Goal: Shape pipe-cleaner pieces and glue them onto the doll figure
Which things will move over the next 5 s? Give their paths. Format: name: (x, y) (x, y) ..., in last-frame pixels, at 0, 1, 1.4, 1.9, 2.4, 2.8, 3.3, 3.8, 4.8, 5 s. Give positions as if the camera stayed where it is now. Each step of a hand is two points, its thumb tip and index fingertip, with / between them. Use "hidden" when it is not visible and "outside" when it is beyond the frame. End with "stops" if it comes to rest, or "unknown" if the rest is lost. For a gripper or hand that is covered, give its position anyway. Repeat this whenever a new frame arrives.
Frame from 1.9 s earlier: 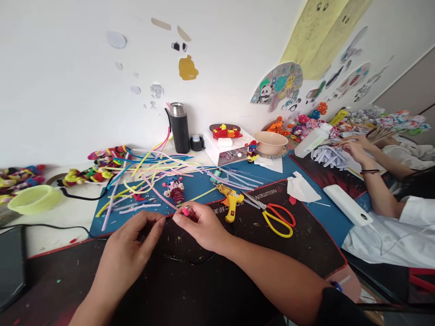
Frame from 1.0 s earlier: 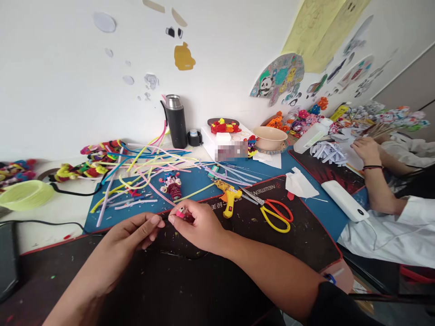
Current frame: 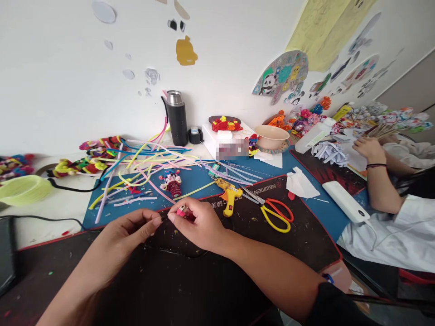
pink lighter: (183, 213) (178, 213) (176, 218) (174, 224) (173, 224) (173, 224) (174, 222) (179, 208) stops
left hand: (166, 217)/(161, 225) (161, 212)/(158, 219) (158, 211)/(155, 217) (161, 215)/(159, 219) (165, 215)/(162, 222) (167, 216)/(163, 223) (165, 215)/(162, 222) (166, 215)/(162, 222) (169, 217)/(165, 224) (169, 216)/(165, 224)
right hand: (168, 216)/(169, 216) (162, 217)/(172, 228) (179, 194)/(191, 213) (160, 228)/(181, 237) (161, 231)/(179, 237) (161, 231)/(179, 237) (160, 226)/(180, 235) (161, 217)/(174, 217) stops

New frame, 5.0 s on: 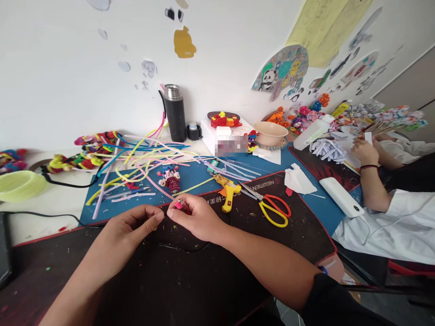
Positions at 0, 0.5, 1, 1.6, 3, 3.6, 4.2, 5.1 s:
pink lighter: (179, 206) (182, 203) (181, 204) (188, 194) (176, 216) (174, 217) (176, 211) (183, 201)
left hand: (168, 212)/(164, 220) (170, 214)/(165, 214) (169, 214)/(165, 216) (160, 208)/(155, 212) (161, 207)/(157, 212) (169, 211)/(164, 217) stops
right hand: (159, 213)/(172, 213) (164, 209)/(175, 211) (163, 211)/(175, 213) (172, 195)/(184, 205) (160, 220)/(181, 228) (162, 223)/(181, 229) (158, 216)/(179, 224) (163, 207)/(172, 209)

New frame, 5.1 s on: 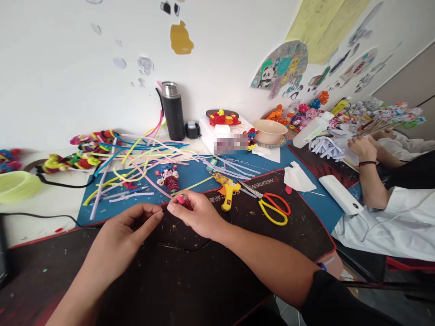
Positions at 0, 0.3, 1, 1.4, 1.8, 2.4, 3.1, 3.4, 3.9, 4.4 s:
pink lighter: (182, 200) (182, 202) (181, 202) (182, 199) (182, 199) (176, 204) (172, 218) stops
right hand: (161, 207)/(170, 209) (161, 208)/(172, 210) (162, 207)/(175, 211) (164, 204)/(177, 210) (164, 202)/(177, 209) (158, 211)/(173, 215) (158, 222)/(179, 231) stops

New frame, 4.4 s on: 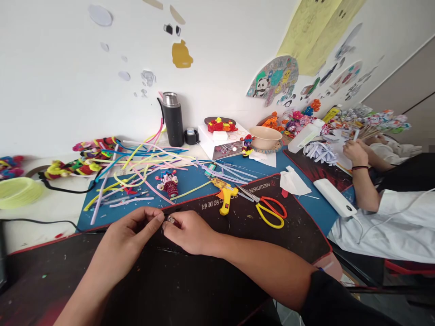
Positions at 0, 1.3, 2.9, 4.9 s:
pink lighter: (172, 221) (179, 208) (175, 216) hidden
right hand: (160, 228)/(178, 233) (157, 217)/(169, 213) (160, 229)/(168, 225) (180, 193)/(186, 196)

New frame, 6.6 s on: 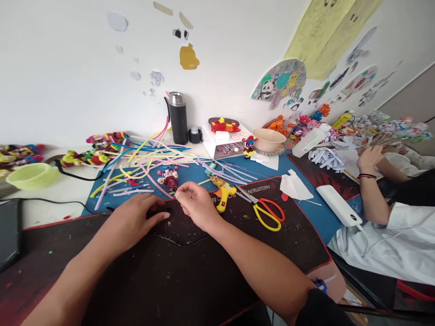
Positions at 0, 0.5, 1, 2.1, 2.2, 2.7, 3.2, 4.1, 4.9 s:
right hand: (171, 193)/(179, 195) (170, 196)/(175, 197) (169, 197)/(174, 200) (174, 209)/(176, 209) (174, 208)/(176, 208) (175, 204)/(174, 206) (175, 204)/(174, 206) (176, 205)/(171, 205) (175, 203)/(177, 210)

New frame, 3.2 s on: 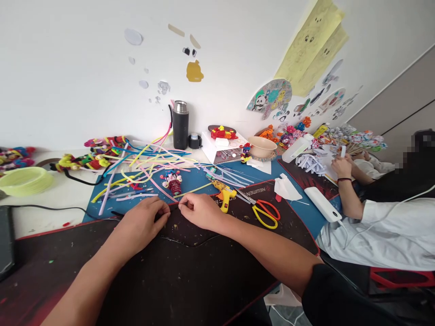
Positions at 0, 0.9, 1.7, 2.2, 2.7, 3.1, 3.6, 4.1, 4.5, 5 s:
left hand: (169, 212)/(167, 218) (170, 214)/(166, 220) (169, 214)/(167, 220) (169, 215)/(167, 221) (168, 215)/(166, 221) (169, 212)/(165, 218) (173, 211)/(168, 218) (171, 209)/(167, 212) (174, 210)/(167, 217) (176, 204)/(173, 201)

